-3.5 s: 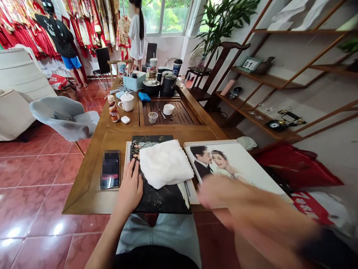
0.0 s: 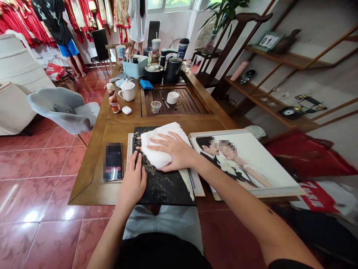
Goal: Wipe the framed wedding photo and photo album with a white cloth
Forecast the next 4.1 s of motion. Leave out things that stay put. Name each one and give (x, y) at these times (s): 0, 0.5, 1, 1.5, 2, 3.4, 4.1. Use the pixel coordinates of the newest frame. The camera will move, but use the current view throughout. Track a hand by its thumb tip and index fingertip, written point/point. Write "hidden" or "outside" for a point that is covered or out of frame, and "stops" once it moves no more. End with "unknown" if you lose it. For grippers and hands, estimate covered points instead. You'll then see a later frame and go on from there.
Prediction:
white cloth: (165, 145) (173, 164) (173, 143) (174, 167) (173, 156) (174, 173) (172, 166)
right hand: (159, 168)/(147, 148) (172, 190)/(155, 166) (165, 162)/(156, 143) (173, 191)/(157, 169) (169, 178)/(157, 159) (171, 197)/(156, 176) (167, 187)/(154, 166)

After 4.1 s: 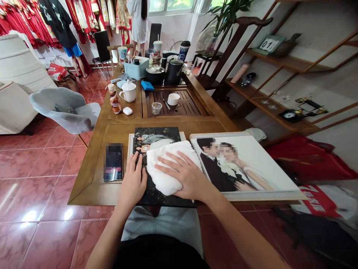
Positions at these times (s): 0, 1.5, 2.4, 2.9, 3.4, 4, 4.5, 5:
white cloth: (172, 167) (173, 170) (173, 160) (174, 170) (173, 154) (173, 162) (168, 138) (160, 145)
right hand: (168, 188)/(155, 167) (168, 192)/(154, 170) (168, 180)/(155, 159) (170, 191)/(156, 170) (166, 169)/(157, 151) (171, 180)/(156, 162) (159, 154)/(152, 138) (155, 163)/(143, 147)

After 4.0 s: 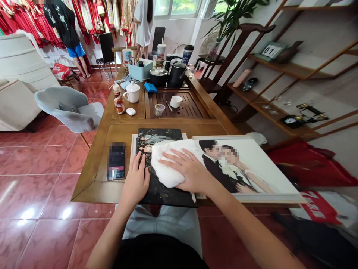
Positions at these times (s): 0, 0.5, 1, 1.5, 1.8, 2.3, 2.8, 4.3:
white cloth: (176, 162) (171, 139) (163, 145) (168, 145) (171, 164) (175, 172) (171, 139) (233, 157)
right hand: (173, 180)/(159, 162) (161, 155)/(155, 138) (157, 163)/(146, 147) (163, 164)/(152, 147) (167, 186)/(153, 167) (175, 193)/(157, 176) (164, 154)/(156, 139) (195, 164)/(191, 157)

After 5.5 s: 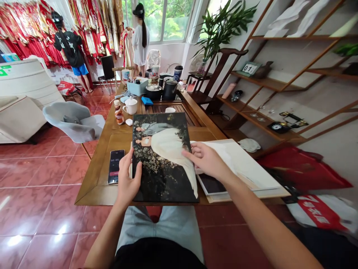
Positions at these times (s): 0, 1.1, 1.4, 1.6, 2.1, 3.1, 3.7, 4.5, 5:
white cloth: (215, 155) (215, 155) (215, 155) (215, 155) (215, 155) (204, 155) (186, 162) (173, 185) (172, 181)
dark wedding photo frame with white back: (163, 157) (160, 164) (160, 163) (159, 163) (157, 162) (160, 164) stops
left hand: (139, 163)/(133, 148) (133, 157)/(137, 160) (136, 159)/(141, 160) (135, 157)/(144, 157) (135, 158)/(140, 161) (135, 158)/(143, 159) (148, 172)/(146, 160) stops
right hand: (181, 152)/(187, 151) (184, 154)/(179, 157) (183, 153)/(171, 152) (177, 153)/(170, 153) (175, 151)/(170, 154) (196, 168)/(195, 145) (194, 175)/(185, 159) (170, 215)/(158, 190) (169, 212)/(158, 188)

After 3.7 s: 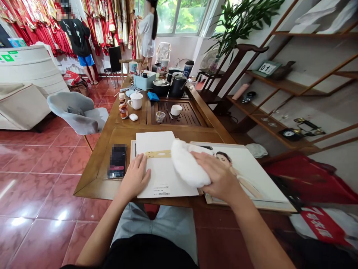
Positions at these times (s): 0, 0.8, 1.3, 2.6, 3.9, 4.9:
white cloth: (191, 162) (175, 184) (174, 180) (174, 174) (175, 174) (173, 171)
left hand: (149, 169)/(147, 156) (148, 171)/(148, 157) (147, 170)/(149, 156) (143, 168)/(148, 156) (143, 168)/(147, 157) (151, 154)/(153, 145)
right hand: (197, 176)/(189, 159) (168, 214)/(158, 188) (167, 210)/(158, 185) (165, 202)/(159, 180) (166, 198)/(159, 177) (167, 198)/(162, 178)

